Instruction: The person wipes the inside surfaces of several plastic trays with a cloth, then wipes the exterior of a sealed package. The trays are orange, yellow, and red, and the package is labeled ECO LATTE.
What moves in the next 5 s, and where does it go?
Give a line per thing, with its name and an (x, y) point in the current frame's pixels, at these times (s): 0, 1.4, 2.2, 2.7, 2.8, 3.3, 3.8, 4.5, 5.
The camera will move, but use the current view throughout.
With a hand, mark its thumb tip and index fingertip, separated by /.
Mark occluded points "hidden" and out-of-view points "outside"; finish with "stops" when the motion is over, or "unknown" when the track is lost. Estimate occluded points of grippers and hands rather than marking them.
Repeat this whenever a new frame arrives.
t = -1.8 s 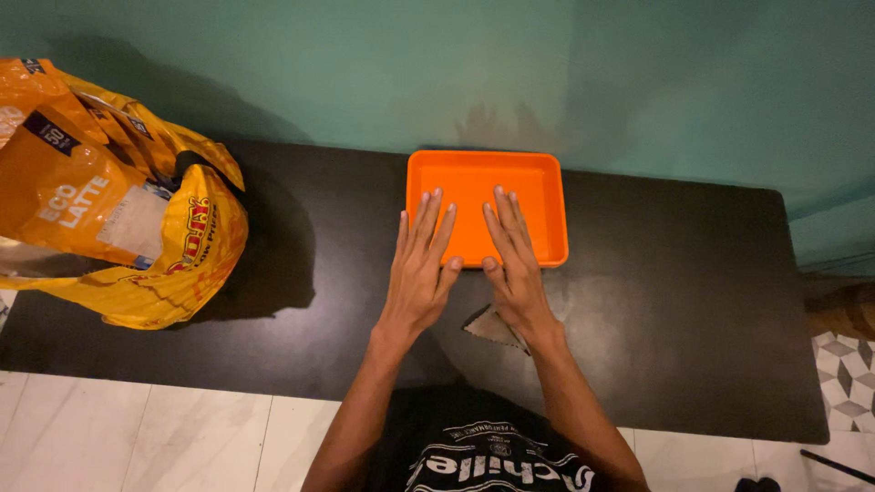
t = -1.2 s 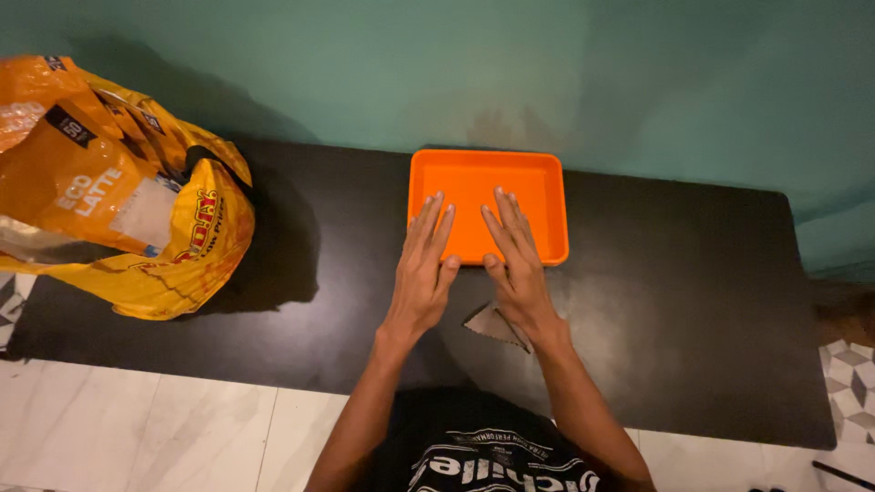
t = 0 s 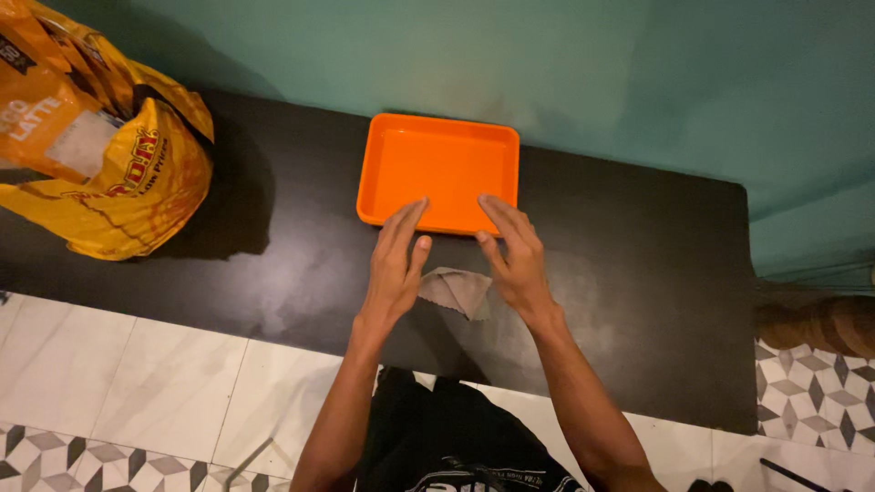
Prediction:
gray cloth: (455, 291) (473, 302) (502, 208) (451, 202) (452, 199) (426, 158) (426, 142) (535, 162) (412, 218)
orange plastic tray: (439, 175) (439, 175) (461, 169) (464, 162) (466, 159) (450, 136) (454, 154) (450, 177) (469, 169)
left hand: (426, 238)/(422, 204) (399, 218)/(394, 201) (389, 216)/(385, 196) (403, 203)/(393, 186) (405, 199)/(398, 188) (385, 198)/(377, 186) (387, 216)/(382, 204) (374, 231)/(376, 221) (387, 232)/(386, 221)
right hand: (479, 233)/(483, 202) (481, 283)/(483, 276) (521, 200)/(513, 202) (442, 225)/(450, 199) (437, 225)/(447, 197) (404, 194)/(406, 161) (404, 181)/(410, 144) (499, 167)/(531, 143) (400, 250)/(396, 220)

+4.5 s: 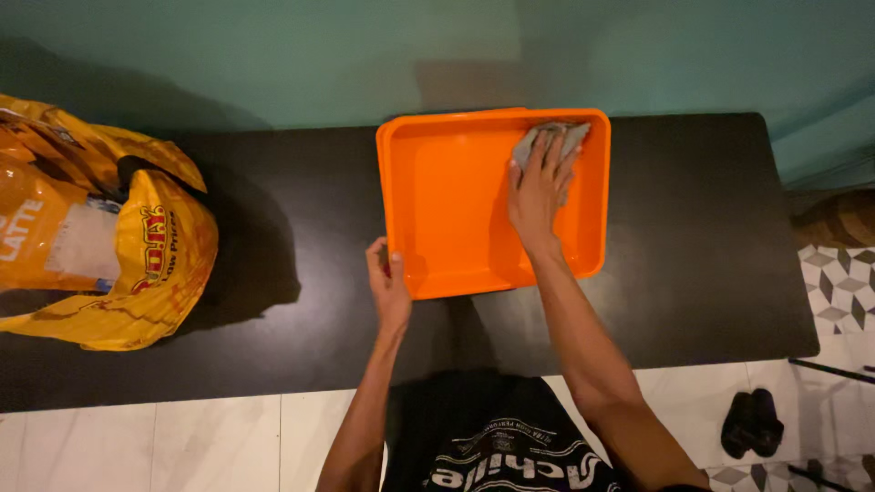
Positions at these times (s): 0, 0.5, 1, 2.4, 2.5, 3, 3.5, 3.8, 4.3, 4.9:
gray cloth: (550, 150) (431, 230) (529, 243) (485, 173) (474, 184) (472, 179) (461, 246) (469, 245) (501, 167) (529, 138)
orange plastic tray: (495, 202) (501, 186) (498, 182) (554, 190) (556, 186) (553, 178) (533, 174) (546, 176) (580, 210) (607, 227)
left hand: (394, 252)/(392, 240) (405, 249)/(401, 236) (400, 252)/(397, 239) (448, 236)/(441, 220) (447, 236)/(440, 220) (448, 222)/(438, 204) (439, 216)/(429, 196) (446, 216)/(436, 187) (473, 234)/(467, 206) (498, 247)/(492, 220)
right hand: (512, 161)/(542, 131) (428, 268)/(417, 238) (532, 262)/(535, 253) (474, 213)/(473, 175) (463, 225)/(458, 192) (463, 227)/(459, 191) (470, 274)/(467, 257) (477, 261)/(471, 241) (493, 190)/(495, 158) (529, 150)/(542, 121)

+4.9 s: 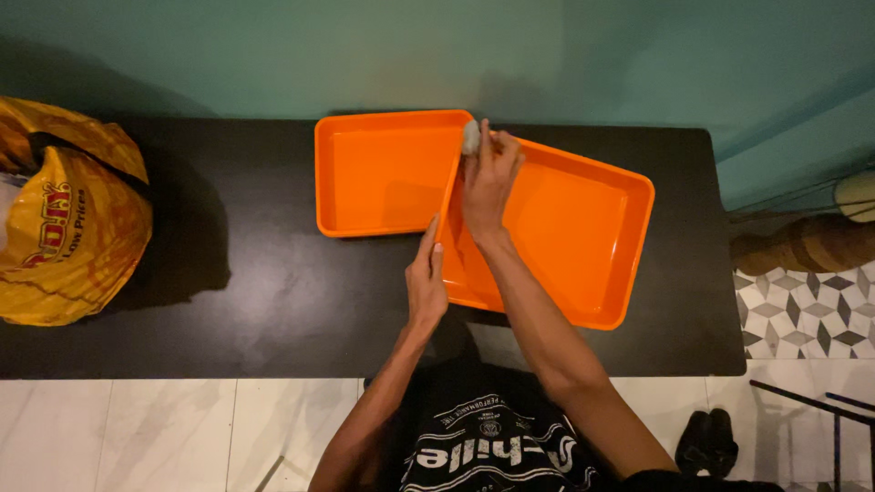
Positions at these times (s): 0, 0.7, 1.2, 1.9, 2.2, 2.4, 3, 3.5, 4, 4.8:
gray cloth: (473, 139) (540, 166) (425, 228) (431, 229) (361, 244) (382, 237) (495, 214) (478, 240) (552, 236) (569, 247)
orange plastic tray: (544, 230) (516, 211) (503, 181) (427, 151) (407, 136) (384, 138) (390, 152) (433, 150) (543, 157) (570, 187)
left hand: (438, 243)/(434, 217) (412, 240)/(406, 212) (396, 224)/(389, 201) (338, 218)/(324, 191) (327, 220)/(311, 195) (306, 226)/(288, 204) (303, 226)/(288, 205) (344, 219)/(331, 198) (448, 209)/(432, 191) (488, 214)/(480, 205)
right hand: (473, 151)/(485, 123) (553, 168)/(558, 144) (427, 252)/(421, 230) (433, 234)/(437, 221) (368, 261)/(360, 241) (391, 257)/(385, 235) (502, 227)/(488, 217) (480, 250)/(483, 221) (552, 249)/(560, 223) (570, 256)/(578, 242)

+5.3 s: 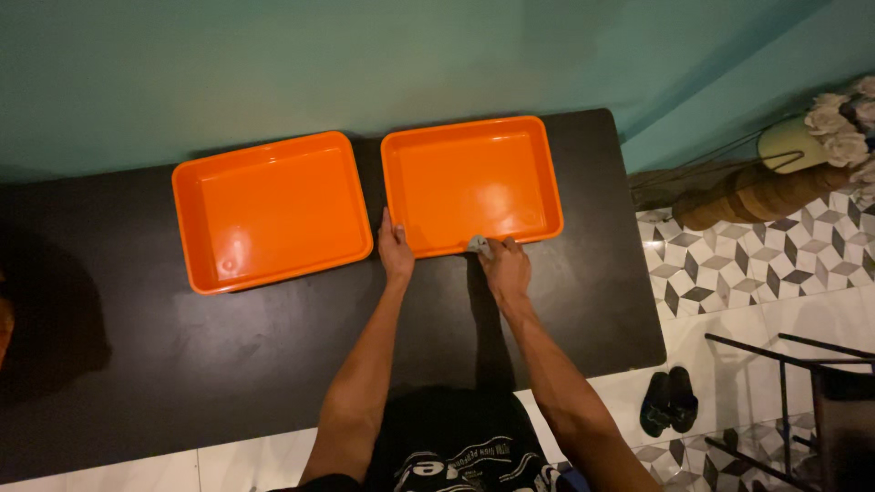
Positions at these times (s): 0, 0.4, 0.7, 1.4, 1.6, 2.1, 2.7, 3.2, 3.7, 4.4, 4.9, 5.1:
gray cloth: (480, 246) (482, 243) (468, 243) (380, 230) (360, 217) (335, 210) (301, 200) (245, 206) (208, 169) (320, 196) (213, 195) (236, 155)
orange plastic tray: (472, 186) (475, 183) (469, 184) (464, 168) stops
orange plastic tray: (272, 212) (272, 212) (272, 212) (272, 212) (272, 212) (251, 189) (231, 187) (209, 181) (190, 170) (71, 175) (160, 177) (188, 198)
left hand: (398, 226)/(387, 209) (400, 226)/(390, 211) (402, 228)/(392, 211) (256, 235)/(250, 224) (231, 241)/(216, 229) (234, 236)/(224, 230) (233, 227)/(230, 229) (216, 231)/(228, 242) (206, 245)/(221, 248) (153, 258)/(171, 260) (201, 254)/(217, 253) (211, 265)/(226, 266)
right hand: (481, 255)/(488, 239) (481, 250)/(490, 236) (461, 248)/(476, 231) (383, 216)/(383, 208) (361, 215)/(366, 198) (340, 202)/(343, 212) (305, 221)/(305, 198) (253, 239)/(230, 216) (223, 225)/(189, 191) (314, 223)/(300, 197) (235, 246)/(187, 212) (236, 202)/(210, 157)

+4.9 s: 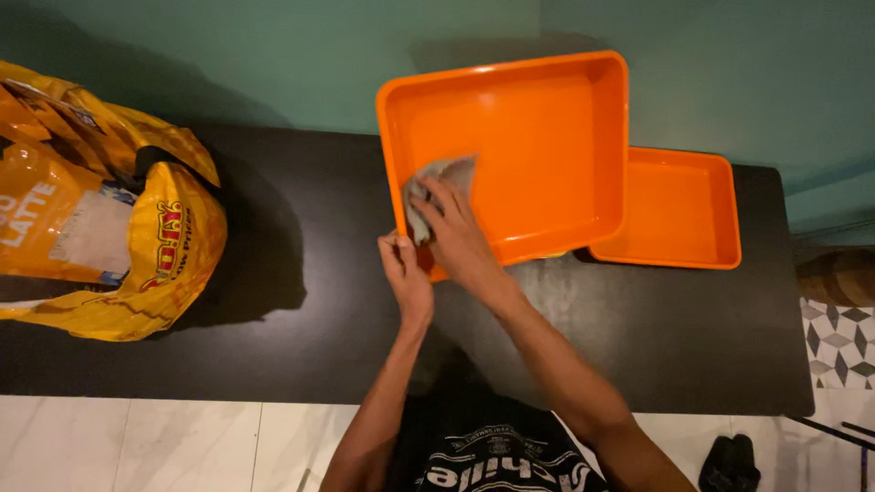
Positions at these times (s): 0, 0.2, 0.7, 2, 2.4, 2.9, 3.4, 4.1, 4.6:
gray cloth: (436, 189) (459, 157) (551, 145) (519, 204) (517, 196) (570, 154) (615, 171) (521, 155) (517, 149)
orange plastic tray: (506, 164) (514, 186) (494, 185) (434, 151) (435, 153) (478, 181) (524, 193) (524, 194) (512, 186)
left hand: (402, 239)/(411, 241) (406, 251)/(413, 254) (392, 251)/(401, 254) (338, 235)/(347, 234) (348, 243)/(360, 249) (372, 250)/(382, 259) (403, 249)/(411, 263) (401, 252)/(410, 263) (395, 246)/(401, 244)
right hand: (437, 237)/(414, 199) (443, 198)/(438, 155) (512, 159)/(538, 125) (495, 218)/(509, 203) (485, 211)/(519, 174) (538, 154)/(549, 115) (559, 130)/(597, 115) (463, 179)/(468, 151) (450, 184)/(468, 144)

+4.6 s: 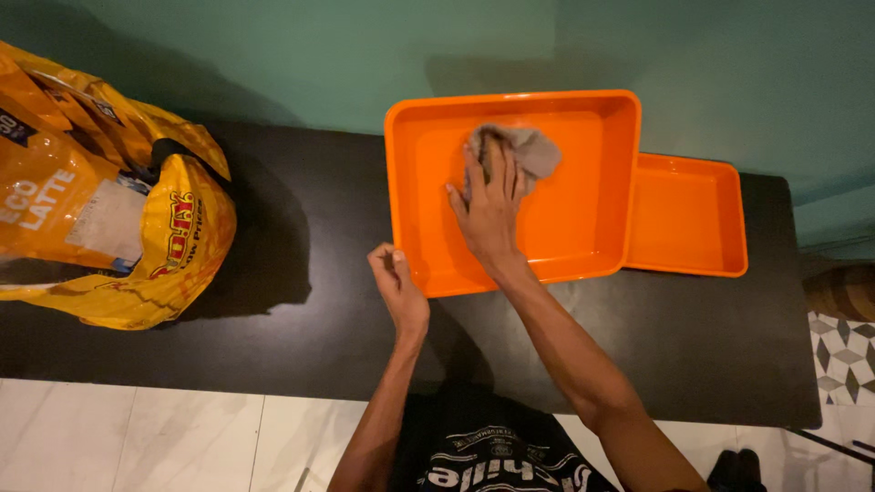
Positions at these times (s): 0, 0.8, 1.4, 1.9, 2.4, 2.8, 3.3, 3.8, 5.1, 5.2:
gray cloth: (517, 156) (430, 211) (485, 162) (438, 207) (507, 168) (419, 214) (466, 234) (558, 235) (566, 236) (606, 231)
orange plastic tray: (511, 191) (485, 187) (485, 174) (513, 182) (512, 192) (497, 169) (481, 148) (455, 152) (499, 175) (504, 177)
left hand: (395, 251)/(401, 249) (380, 246)/(377, 226) (379, 242)/(375, 219) (397, 240)/(393, 218) (398, 246)/(393, 223) (386, 235)/(380, 211) (370, 235)/(358, 209) (358, 238)/(347, 214) (411, 254)/(402, 234) (414, 254)/(404, 234)
right hand: (451, 189)/(468, 151) (412, 267)/(397, 233) (475, 181)/(502, 137) (434, 255)/(422, 205) (476, 182)/(515, 137) (419, 259)/(406, 226) (486, 265)/(472, 236) (577, 247)/(574, 230) (581, 265)/(571, 242) (617, 266)/(608, 238)

